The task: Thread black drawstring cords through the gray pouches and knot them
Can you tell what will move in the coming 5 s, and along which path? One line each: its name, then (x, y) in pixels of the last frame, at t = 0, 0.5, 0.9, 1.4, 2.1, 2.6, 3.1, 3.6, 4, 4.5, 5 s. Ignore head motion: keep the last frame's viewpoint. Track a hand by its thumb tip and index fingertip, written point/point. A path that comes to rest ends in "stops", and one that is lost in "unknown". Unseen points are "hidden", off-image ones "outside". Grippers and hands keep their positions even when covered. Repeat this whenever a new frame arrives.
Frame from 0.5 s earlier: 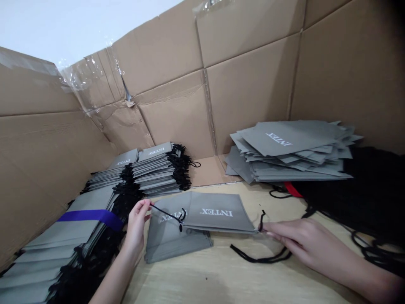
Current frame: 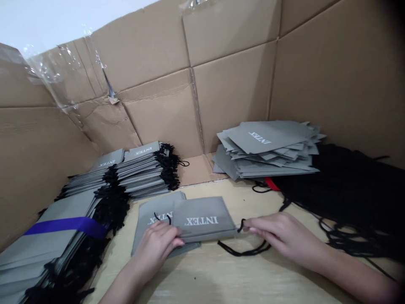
gray INTEX pouch: (202, 219) (193, 222) (197, 221) (201, 213) (199, 213) (198, 223) (190, 216) (190, 217) (184, 215) (184, 214) (188, 212)
black drawstring cord: (170, 220) (235, 218) (239, 219) (244, 211) (243, 213) (242, 218) (229, 219) (229, 218) (220, 209) (219, 217) (221, 222)
long metal threading needle: (240, 230) (247, 213) (254, 213) (255, 210) (253, 212) (255, 211) (253, 207) (255, 207) (261, 196) (251, 203) (239, 196)
black drawstring cord: (250, 253) (260, 249) (262, 250) (263, 248) (262, 248) (261, 251) (261, 248) (263, 248) (264, 245) (261, 245) (251, 241)
left hand: (182, 239)/(182, 240) (175, 240)/(169, 252) (176, 239)/(171, 253) (173, 232)/(173, 237) (168, 239)/(170, 252) (169, 247)/(162, 258) (165, 238)/(162, 245) (164, 238)/(165, 245) (158, 231)/(159, 238) (159, 230)/(161, 234) (161, 234)/(167, 230)
right hand: (251, 227)/(245, 233) (264, 209)/(274, 223) (274, 205)/(287, 213) (275, 204)/(290, 214) (271, 206)/(284, 216) (278, 198)/(293, 207) (301, 194)/(306, 201) (299, 195)/(308, 202) (311, 187)/(319, 196) (275, 199)/(272, 198) (227, 229)/(227, 229)

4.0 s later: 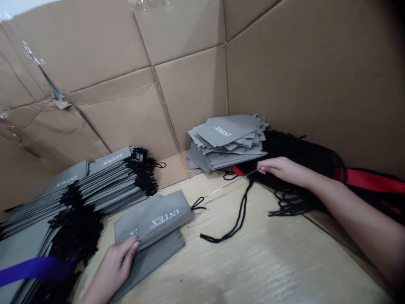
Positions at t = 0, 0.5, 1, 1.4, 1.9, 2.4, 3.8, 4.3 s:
black drawstring cord: (197, 203) (198, 211) (200, 215) (204, 211) (204, 211) (203, 215) (207, 213) (205, 212)
long metal threading needle: (229, 183) (221, 191) (217, 190) stops
black drawstring cord: (237, 225) (234, 226) (226, 227) stops
left hand: (138, 243)/(140, 250) (139, 242)/(142, 246) (141, 246)/(148, 239) (144, 248)/(152, 238) (143, 253)/(153, 239) (141, 253)/(151, 234) (139, 248)/(134, 259) (139, 249)/(137, 258)
right hand: (263, 167)/(269, 173) (240, 183)/(238, 182) (205, 220)/(205, 221) (215, 204)/(217, 210) (218, 200)/(219, 206) (210, 215)/(202, 207) (226, 202)/(224, 209) (215, 206)/(210, 202)

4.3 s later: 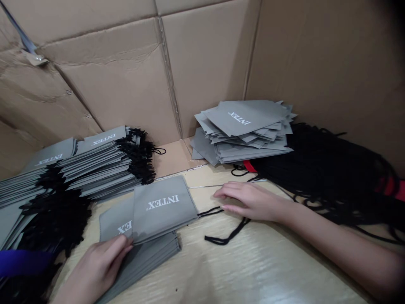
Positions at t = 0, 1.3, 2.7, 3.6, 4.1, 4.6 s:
gray INTEX pouch: (163, 207) (168, 213) (169, 239) (162, 236) (165, 241) (180, 265)
black drawstring cord: (209, 212) (206, 214) (210, 230) (204, 225) (205, 230) (206, 233)
left hand: (129, 248)/(126, 257) (196, 219)/(198, 223) (214, 247)/(217, 253) (204, 234)/(201, 246) (209, 235)/(206, 255) (211, 241)/(216, 251)
right hand: (223, 206)/(216, 200) (228, 214)/(223, 211) (205, 245)/(220, 255) (207, 231)/(208, 232) (206, 249)/(207, 231) (208, 238)/(209, 240)

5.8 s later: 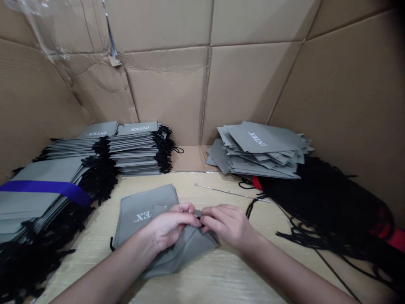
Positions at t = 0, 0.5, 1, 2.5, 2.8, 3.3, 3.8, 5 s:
gray INTEX pouch: (175, 249) (175, 250) (175, 248) (175, 231) (175, 233) (174, 232) (179, 237) (174, 233)
black drawstring cord: (200, 221) (203, 224) (202, 220) (202, 214) (204, 219) (207, 218) (208, 220) (199, 212)
left hand: (203, 226)/(191, 215) (207, 227)/(196, 215) (208, 223)/(207, 209) (200, 217)/(202, 217) (201, 221)/(203, 220) (204, 221)/(201, 221) (206, 222)/(207, 226) (197, 218)/(197, 222)
right hand: (203, 222)/(202, 224) (205, 222)/(204, 228) (202, 219)/(207, 220) (207, 211)/(208, 214) (206, 217)/(208, 218) (210, 210)/(211, 216) (210, 213)/(212, 225) (231, 189)/(235, 205)

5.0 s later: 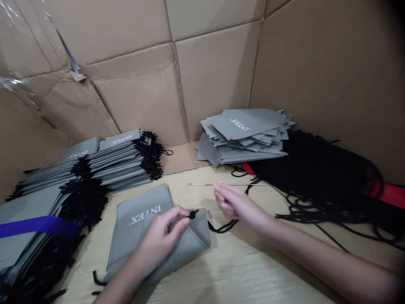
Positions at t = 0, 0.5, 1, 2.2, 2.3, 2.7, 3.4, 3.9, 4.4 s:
gray INTEX pouch: (168, 245) (172, 257) (176, 269) (183, 271) (189, 270) (182, 257) (179, 262) (184, 267) (184, 268)
black drawstring cord: (192, 215) (197, 223) (198, 227) (205, 234) (208, 237) (209, 237) (216, 252) (215, 250) (202, 230)
left hand: (190, 222)/(192, 225) (196, 221)/(193, 236) (196, 222)/(194, 242) (207, 233)/(210, 257) (210, 234)/(212, 257) (206, 239)/(190, 259) (209, 241)/(197, 268) (212, 243)/(204, 272) (202, 230)/(196, 249)
right hand: (218, 183)/(227, 198) (203, 218)/(202, 235) (200, 228)/(207, 238) (202, 223)/(225, 248) (206, 226)/(229, 247) (207, 221)/(232, 243) (206, 260)/(208, 264) (209, 254)/(212, 264) (210, 218)/(212, 247)

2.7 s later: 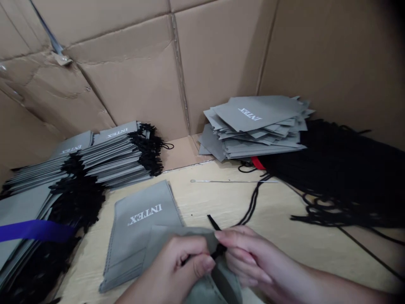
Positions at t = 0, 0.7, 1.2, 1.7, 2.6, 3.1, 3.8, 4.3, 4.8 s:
gray INTEX pouch: (187, 274) (184, 282) (189, 289) (190, 287) (193, 282) (91, 278) (145, 264) (127, 263) (112, 266)
black drawstring cord: (219, 250) (227, 267) (226, 264) (210, 238) (210, 242) (178, 261) (205, 223) (195, 216) (194, 215)
left hand: (216, 254)/(196, 275) (220, 258)/(205, 286) (224, 261)/(214, 292) (210, 241)/(203, 261) (199, 246)/(195, 273) (88, 219)/(87, 271) (120, 198)/(114, 219) (108, 197)/(106, 210) (103, 197)/(101, 213)
right hand: (217, 229)/(247, 257) (215, 277)/(216, 278) (219, 270)/(222, 278) (220, 226)/(221, 257) (216, 221)/(219, 241) (206, 298)/(181, 258) (211, 217)/(217, 238) (209, 215)/(213, 222) (223, 220)/(227, 220)

